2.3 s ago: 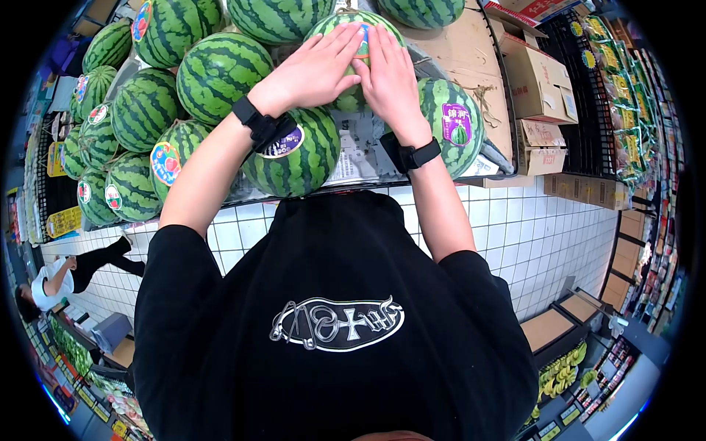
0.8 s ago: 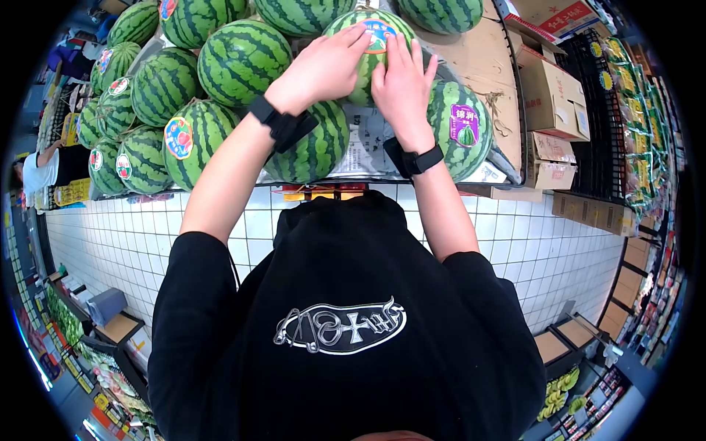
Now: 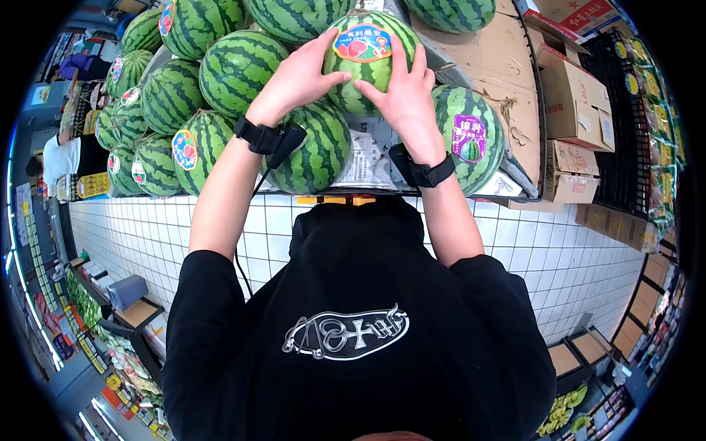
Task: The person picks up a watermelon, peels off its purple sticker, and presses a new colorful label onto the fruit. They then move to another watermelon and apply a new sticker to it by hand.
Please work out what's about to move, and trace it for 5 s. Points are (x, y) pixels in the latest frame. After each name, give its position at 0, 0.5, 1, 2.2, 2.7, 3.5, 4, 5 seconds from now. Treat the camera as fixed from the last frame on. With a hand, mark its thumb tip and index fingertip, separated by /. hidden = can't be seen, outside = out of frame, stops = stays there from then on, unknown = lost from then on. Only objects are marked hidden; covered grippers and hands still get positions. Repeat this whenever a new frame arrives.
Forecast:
blue oval sticker with orange border: (185, 149) (185, 149) hidden (174, 163) (169, 171) (181, 161) (186, 158) (177, 160)
left hand: (348, 72)/(335, 26) (322, 82)/(318, 56) (195, 129)/(188, 110) (173, 159)/(169, 155) (177, 180)/(174, 169) (167, 163)/(172, 165) (177, 159)/(176, 167) (174, 160)/(168, 154)
right hand: (357, 85)/(395, 36) (366, 96)/(387, 45) (259, 119)/(268, 90) (175, 155)/(170, 148) (162, 159)/(161, 155) (188, 153)/(195, 152) (194, 148)/(201, 145) (186, 160)/(180, 147)

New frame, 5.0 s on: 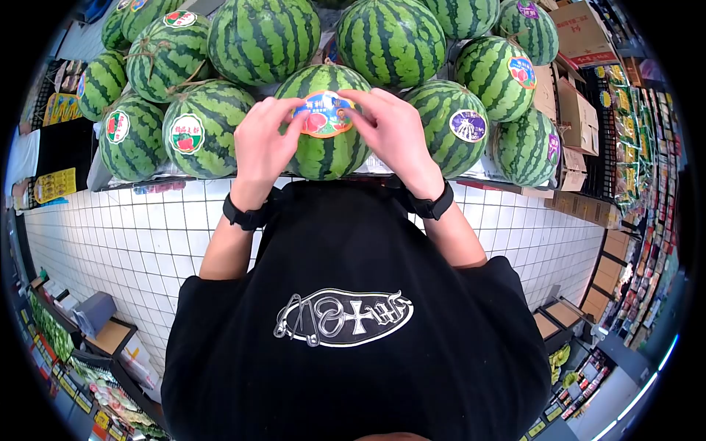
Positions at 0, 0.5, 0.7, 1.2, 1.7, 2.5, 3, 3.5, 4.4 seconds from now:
left hand: (305, 114)/(300, 103) (320, 124)/(317, 95) (312, 127)/(306, 97) (285, 123)/(285, 111) (287, 146)/(306, 132) (298, 153)/(313, 137) (314, 168)/(333, 148) (322, 150)/(332, 123) (308, 149)/(307, 112)
right hand: (348, 118)/(342, 97) (330, 130)/(330, 95) (334, 129)/(332, 96) (356, 115)/(355, 101) (347, 135)/(339, 124) (341, 145)/(329, 135) (346, 127)/(341, 118) (349, 115)/(342, 109) (337, 130)/(325, 108)

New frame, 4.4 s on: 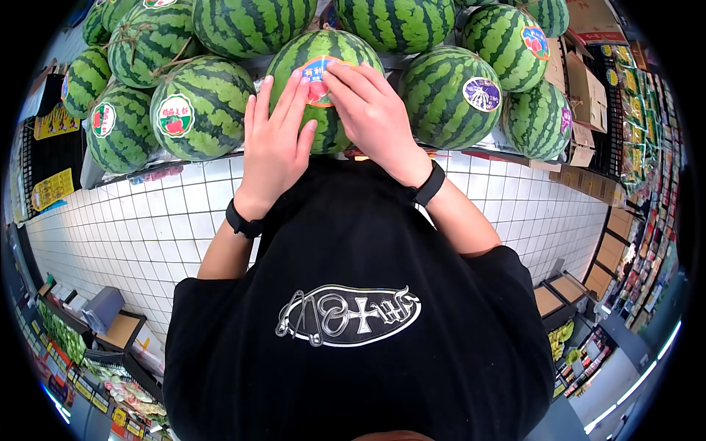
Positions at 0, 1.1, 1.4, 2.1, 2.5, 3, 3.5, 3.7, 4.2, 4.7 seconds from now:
left hand: (309, 121)/(306, 80) (323, 114)/(317, 68) (311, 132)/(311, 88) (334, 138)/(326, 96) (337, 96)/(339, 63) (332, 104)/(326, 66) (305, 107)/(296, 72) (299, 111)/(299, 72) (203, 125)/(210, 99) (175, 141)/(166, 115)
right hand: (340, 99)/(326, 74) (349, 114)/(330, 85) (358, 119)/(338, 90) (354, 121)/(346, 97) (354, 124)/(348, 99) (356, 122)/(347, 104) (320, 107)/(316, 80) (315, 101)/(309, 73) (307, 85)/(307, 60) (308, 68)/(308, 52)

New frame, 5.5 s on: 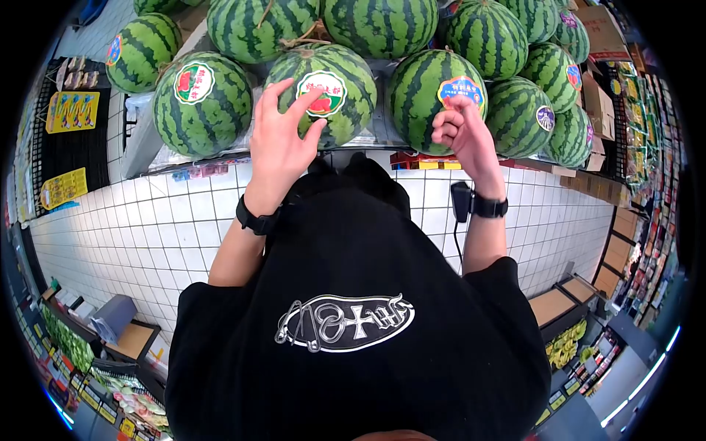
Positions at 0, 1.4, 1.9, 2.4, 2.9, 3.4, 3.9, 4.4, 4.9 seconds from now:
left hand: (320, 122)/(319, 91) (318, 131)/(294, 74) (319, 130)/(292, 75) (311, 106)/(301, 83) (306, 91)/(298, 89) (307, 92)/(300, 90) (306, 87)/(294, 87) (305, 86)/(301, 75) (305, 95)/(296, 91)
right hand: (484, 113)/(453, 102) (343, 120)/(346, 57) (338, 112)/(339, 67) (340, 104)/(347, 72) (339, 92)/(344, 80) (343, 88)/(343, 83) (338, 85)/(341, 80) (332, 92)/(335, 89) (337, 94)/(337, 91)

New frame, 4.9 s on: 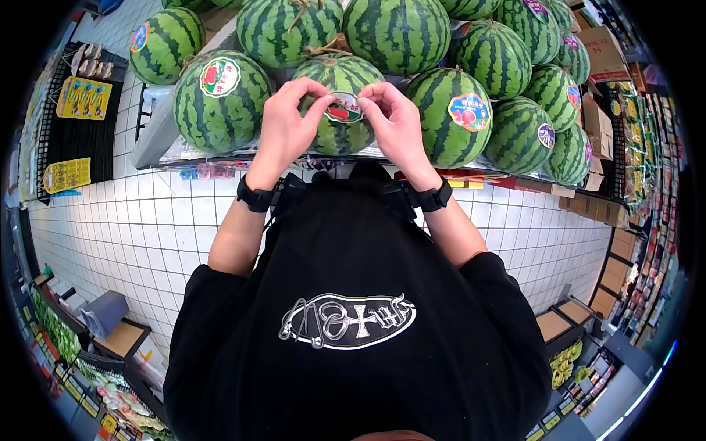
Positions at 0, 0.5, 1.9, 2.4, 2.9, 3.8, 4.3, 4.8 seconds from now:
left hand: (328, 99)/(320, 95) (324, 110)/(318, 105) (324, 104)/(314, 108) (326, 104)/(309, 113) (325, 117)/(299, 131) (335, 125)/(336, 97) (336, 121)/(338, 92) (339, 117)/(341, 91)
right hand: (358, 101)/(357, 98) (354, 108)/(356, 98) (355, 102)/(360, 94) (355, 102)/(368, 99) (361, 114)/(373, 111) (349, 128)/(348, 103) (348, 124)/(354, 88) (353, 121)/(354, 87)

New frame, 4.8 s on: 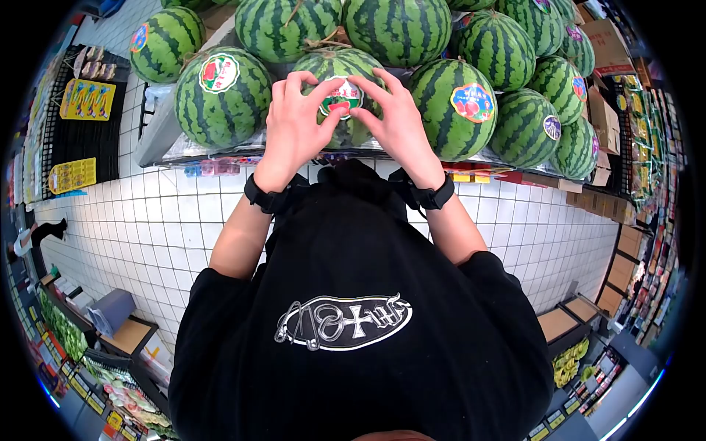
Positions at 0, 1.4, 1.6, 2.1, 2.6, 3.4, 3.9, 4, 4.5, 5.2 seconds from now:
left hand: (339, 109)/(340, 82) (329, 99)/(327, 73) (329, 97)/(327, 73) (326, 91)/(325, 71) (299, 67)/(290, 37) (260, 35)/outside (272, 22)/outside (274, 22)/outside (270, 1)/outside outside
right hand: (353, 113)/(353, 78) (333, 102)/(342, 59) (339, 87)/(348, 55) (342, 82)/(346, 55) (340, 75)/(348, 38) (282, 41)/outside (301, 37)/outside (300, 35)/outside (298, 34)/outside outside

